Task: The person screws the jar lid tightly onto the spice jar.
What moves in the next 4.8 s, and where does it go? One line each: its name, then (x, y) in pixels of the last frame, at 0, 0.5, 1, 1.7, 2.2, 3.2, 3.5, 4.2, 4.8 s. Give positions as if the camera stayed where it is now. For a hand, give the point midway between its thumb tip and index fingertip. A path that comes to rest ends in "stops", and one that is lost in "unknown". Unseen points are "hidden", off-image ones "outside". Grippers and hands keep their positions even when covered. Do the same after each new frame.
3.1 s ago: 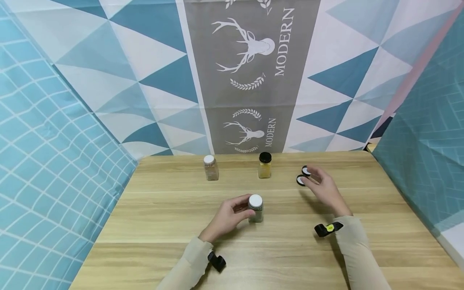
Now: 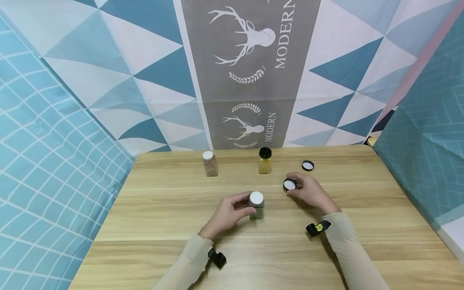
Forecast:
black jar lid with white liner: (289, 184) (292, 181) (292, 176) (291, 175) (292, 173) (289, 174) (284, 178) (275, 193) (270, 194)
right hand: (284, 185) (286, 181) (285, 176) (284, 174) (285, 173) (282, 174) (277, 179) (268, 194) (261, 197)

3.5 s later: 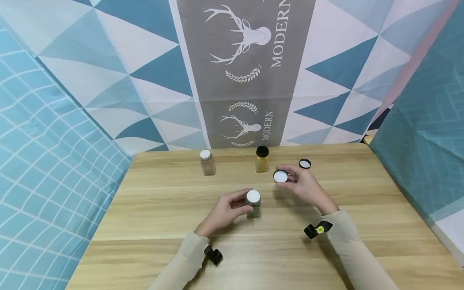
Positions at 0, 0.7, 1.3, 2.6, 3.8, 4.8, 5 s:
black jar lid with white liner: (281, 176) (272, 191) (267, 193) (254, 196) stops
right hand: (274, 177) (265, 192) (258, 195) (245, 199) (244, 201) (252, 198) (253, 194)

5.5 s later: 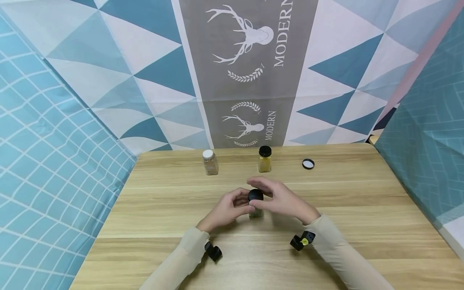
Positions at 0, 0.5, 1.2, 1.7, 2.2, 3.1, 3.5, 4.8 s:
right hand: (246, 192) (245, 198) (252, 197) (257, 195) (246, 193) (245, 200) stops

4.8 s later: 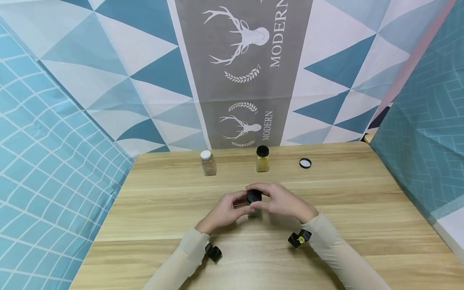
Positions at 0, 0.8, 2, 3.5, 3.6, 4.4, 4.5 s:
black jar lid with white liner: (254, 196) (254, 196) (254, 196) (253, 194) (252, 194) (249, 188) (250, 187)
glass jar of green spice: (255, 209) (256, 209) (255, 208) (253, 207) (253, 207) (251, 201) (250, 200)
left hand: (251, 203) (252, 203) (251, 202) (250, 200) (249, 199) (244, 191) (244, 190)

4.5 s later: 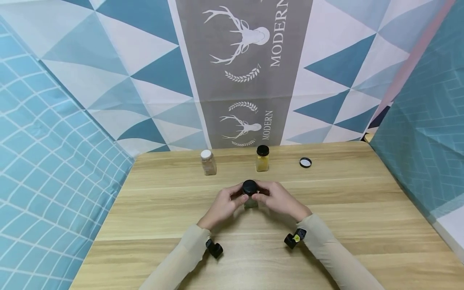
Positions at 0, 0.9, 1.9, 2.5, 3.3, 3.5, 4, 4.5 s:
black jar lid with white liner: (250, 186) (248, 181) (244, 177) (243, 175) (242, 173) (241, 173) (240, 169) (240, 167)
glass jar of green spice: (251, 200) (249, 195) (245, 190) (244, 188) (243, 186) (243, 185) (242, 182) (241, 179)
left hand: (244, 190) (244, 184) (241, 179) (239, 177) (238, 177) (238, 176) (236, 172) (236, 169)
right hand: (245, 191) (244, 185) (241, 180) (240, 177) (240, 177) (240, 176) (238, 172) (237, 170)

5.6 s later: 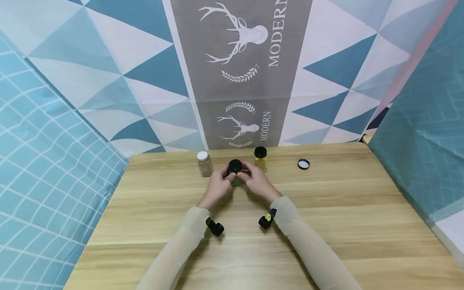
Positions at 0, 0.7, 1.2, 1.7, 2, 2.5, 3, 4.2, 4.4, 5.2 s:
black jar lid with white liner: (235, 166) (235, 165) (234, 163) (233, 160) (234, 158) (233, 156) stops
glass jar of green spice: (236, 178) (235, 177) (235, 175) (234, 169) (234, 168) stops
left hand: (230, 169) (229, 170) (228, 167) (226, 165) (225, 165) (226, 165) (226, 163) (224, 176) (224, 176) (209, 184)
right hand: (233, 169) (234, 168) (234, 166) (231, 165) (232, 165) (233, 165) (234, 164) (240, 178) (244, 182) (264, 195)

